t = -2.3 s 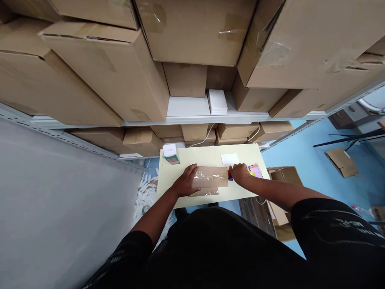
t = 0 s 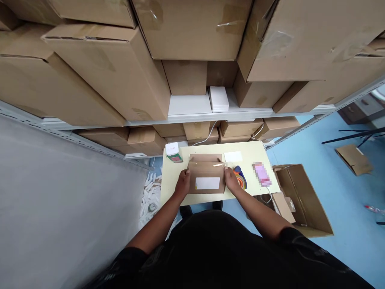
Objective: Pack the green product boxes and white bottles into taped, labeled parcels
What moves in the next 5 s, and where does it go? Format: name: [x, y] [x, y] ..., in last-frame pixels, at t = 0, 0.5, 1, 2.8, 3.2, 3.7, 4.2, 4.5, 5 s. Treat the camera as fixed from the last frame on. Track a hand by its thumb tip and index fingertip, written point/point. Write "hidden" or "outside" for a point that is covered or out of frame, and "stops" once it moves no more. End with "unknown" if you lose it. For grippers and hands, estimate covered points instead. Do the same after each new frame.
small brown cardboard shipping box: [206, 174] [207, 176] [208, 175] hidden outside outside outside outside [207, 199]
large crumpled white paper: hidden hidden hidden hidden outside hidden outside outside [202, 206]
left hand: [188, 171]/[190, 173] [188, 179]/[188, 179] [192, 181]/[190, 180] unknown
right hand: [226, 168]/[222, 171] [225, 178]/[225, 179] [224, 175]/[224, 171] unknown

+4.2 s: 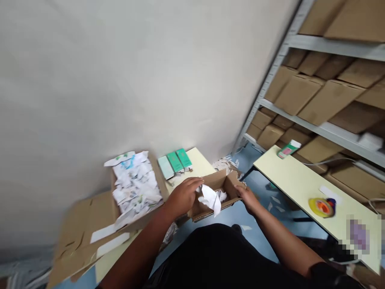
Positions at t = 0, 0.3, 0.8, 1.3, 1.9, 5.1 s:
small brown cardboard shipping box: [215, 195] [255, 190] [303, 171] [305, 164] [316, 158] hidden
green and white product box: [289, 149] [289, 149] [289, 149] [285, 145] [285, 139] hidden
large crumpled white paper: [211, 198] [252, 192] [296, 171] [298, 161] [313, 157] hidden
left hand: [192, 192]/[207, 182] [250, 189]/[256, 186] [277, 160]/[277, 160] [300, 139]/[294, 135] [298, 129]/[294, 125] [157, 203]/[153, 202]
right hand: [235, 185]/[233, 184] [273, 187]/[268, 186] [326, 181]/[320, 181] [331, 174]/[322, 176] [344, 170]/[339, 171] unknown

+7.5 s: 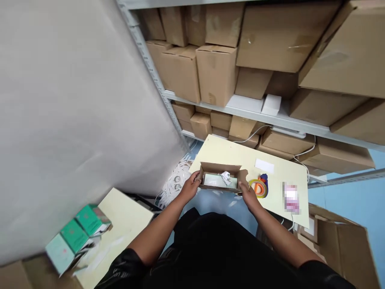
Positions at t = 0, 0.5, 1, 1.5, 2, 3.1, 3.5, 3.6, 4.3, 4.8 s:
small brown cardboard shipping box: [221, 177] [230, 156] [228, 155] [229, 157] [230, 157] [224, 156] [226, 157] [224, 156] [224, 154] [229, 157]
blue and orange tape dispenser: [260, 186] [260, 186] [260, 186] [259, 182] [255, 187] [235, 159] [234, 158] [231, 158] [230, 154] [230, 153]
green and white product box: [218, 181] [226, 159] [225, 154] hidden hidden hidden hidden hidden hidden hidden
small crumpled white paper: [226, 177] [233, 158] [234, 156] hidden hidden hidden hidden hidden hidden hidden
left hand: [199, 180]/[201, 171] [215, 154]/[216, 149] [218, 148]/[220, 141] [219, 158]/[221, 157] [222, 158]/[228, 161] [226, 151]/[225, 155] [219, 149]/[221, 151] [215, 148]/[218, 150] [211, 153]/[214, 150] [222, 162]/[225, 149]
right hand: [241, 180]/[240, 176] [245, 165]/[248, 166] [238, 165]/[241, 164] [248, 171]/[252, 168] [260, 184]/[262, 184] [239, 161]/[238, 150] [237, 159]/[235, 148] [234, 159]/[232, 148] [234, 157]/[233, 147] [238, 157]/[233, 147]

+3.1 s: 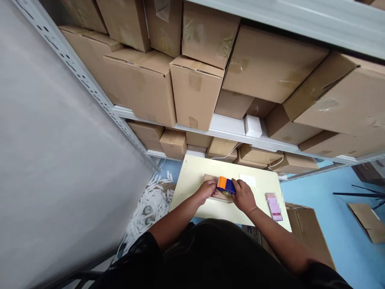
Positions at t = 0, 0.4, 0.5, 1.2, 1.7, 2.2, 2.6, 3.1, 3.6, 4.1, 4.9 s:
small brown cardboard shipping box: [218, 189] [219, 189] [217, 188] [215, 186] [222, 188] [225, 187] [226, 186] [225, 187] [223, 186] [220, 186] [231, 184]
blue and orange tape dispenser: [226, 185] [225, 185] [222, 186] [221, 182] [221, 183] [264, 197] [243, 194] [253, 207] [254, 203] [250, 201] [264, 214]
left hand: [218, 183]/[218, 188] [209, 180]/[211, 181] [204, 180]/[207, 181] [197, 183]/[198, 177] [214, 194]/[213, 177] [215, 193]/[214, 176] [215, 193]/[214, 175] [214, 192]/[212, 175] [210, 190]/[207, 179] [207, 180]/[202, 179] [266, 199]/[260, 202]
right hand: [234, 192]/[231, 179] [232, 191]/[227, 178] [229, 191]/[224, 177] [229, 188]/[224, 176] [233, 188]/[224, 176] [272, 203]/[264, 190] [250, 200]/[245, 191] [256, 206]/[258, 203] [239, 203]/[238, 192] [246, 195]/[248, 192] [265, 220]/[266, 208]

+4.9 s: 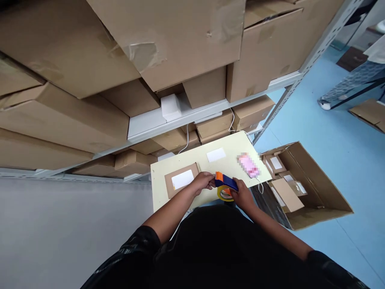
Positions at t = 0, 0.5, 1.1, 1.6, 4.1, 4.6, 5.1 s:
blue and orange tape dispenser: [226, 187] [209, 197] [209, 210] [205, 212] [212, 193] [206, 180] [209, 213]
left hand: [218, 174]/[214, 180] [204, 183]/[204, 184] [204, 177]/[205, 174] [169, 196]/[179, 178] [194, 200]/[188, 184] [189, 207]/[186, 182] [195, 199]/[185, 179]
right hand: [232, 190]/[231, 178] [211, 200]/[215, 189] [211, 208]/[212, 202] [208, 211]/[209, 205] [215, 194]/[214, 190] [208, 180]/[208, 179] [212, 210]/[211, 204]

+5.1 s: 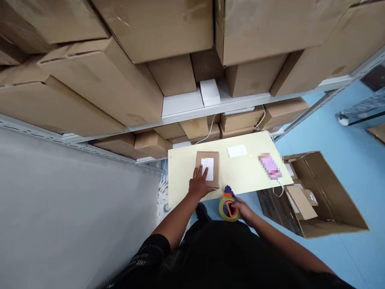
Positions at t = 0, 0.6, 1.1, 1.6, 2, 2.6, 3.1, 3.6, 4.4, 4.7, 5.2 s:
blue and orange tape dispenser: [229, 205] [229, 175] [231, 188] [230, 185] [228, 183] [223, 205] [230, 180] [222, 192] [243, 176] stops
left hand: [215, 189]/[206, 167] [205, 194]/[207, 174] [208, 184]/[203, 165] [213, 180]/[204, 164] [211, 202]/[214, 180] [217, 189]/[209, 171] [210, 179]/[206, 161] [213, 178]/[207, 160] [192, 176]/[191, 172] [197, 181]/[194, 176] [194, 171]/[190, 175]
right hand: [232, 202]/[228, 196] [231, 176]/[229, 174] [234, 189]/[231, 184] unknown

